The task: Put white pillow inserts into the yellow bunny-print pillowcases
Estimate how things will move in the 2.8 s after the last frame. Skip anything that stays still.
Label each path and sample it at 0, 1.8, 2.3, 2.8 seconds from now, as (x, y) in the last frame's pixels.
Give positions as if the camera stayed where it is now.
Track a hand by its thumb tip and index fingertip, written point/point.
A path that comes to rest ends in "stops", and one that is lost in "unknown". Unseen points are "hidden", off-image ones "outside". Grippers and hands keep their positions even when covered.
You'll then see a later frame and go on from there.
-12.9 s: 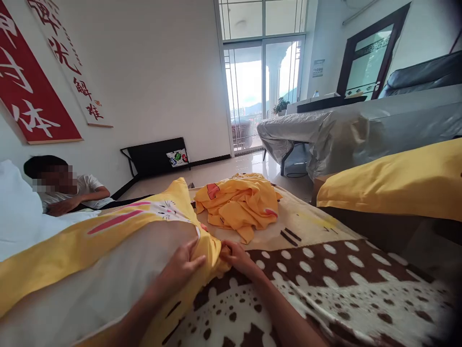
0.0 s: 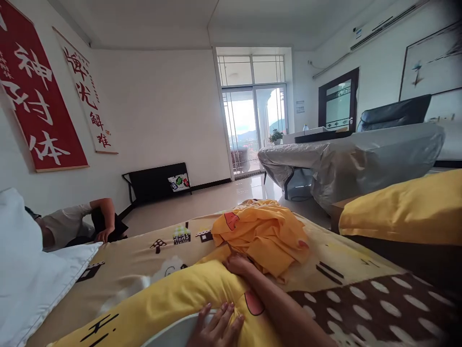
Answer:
yellow bunny-print pillowcase: (173, 304) (148, 336) (147, 325) (179, 301)
white pillow insert: (177, 333) outside (158, 346) (211, 312)
right hand: (223, 260)/(224, 260) (245, 296)/(233, 260) (224, 279)/(223, 282) (239, 277)/(230, 275)

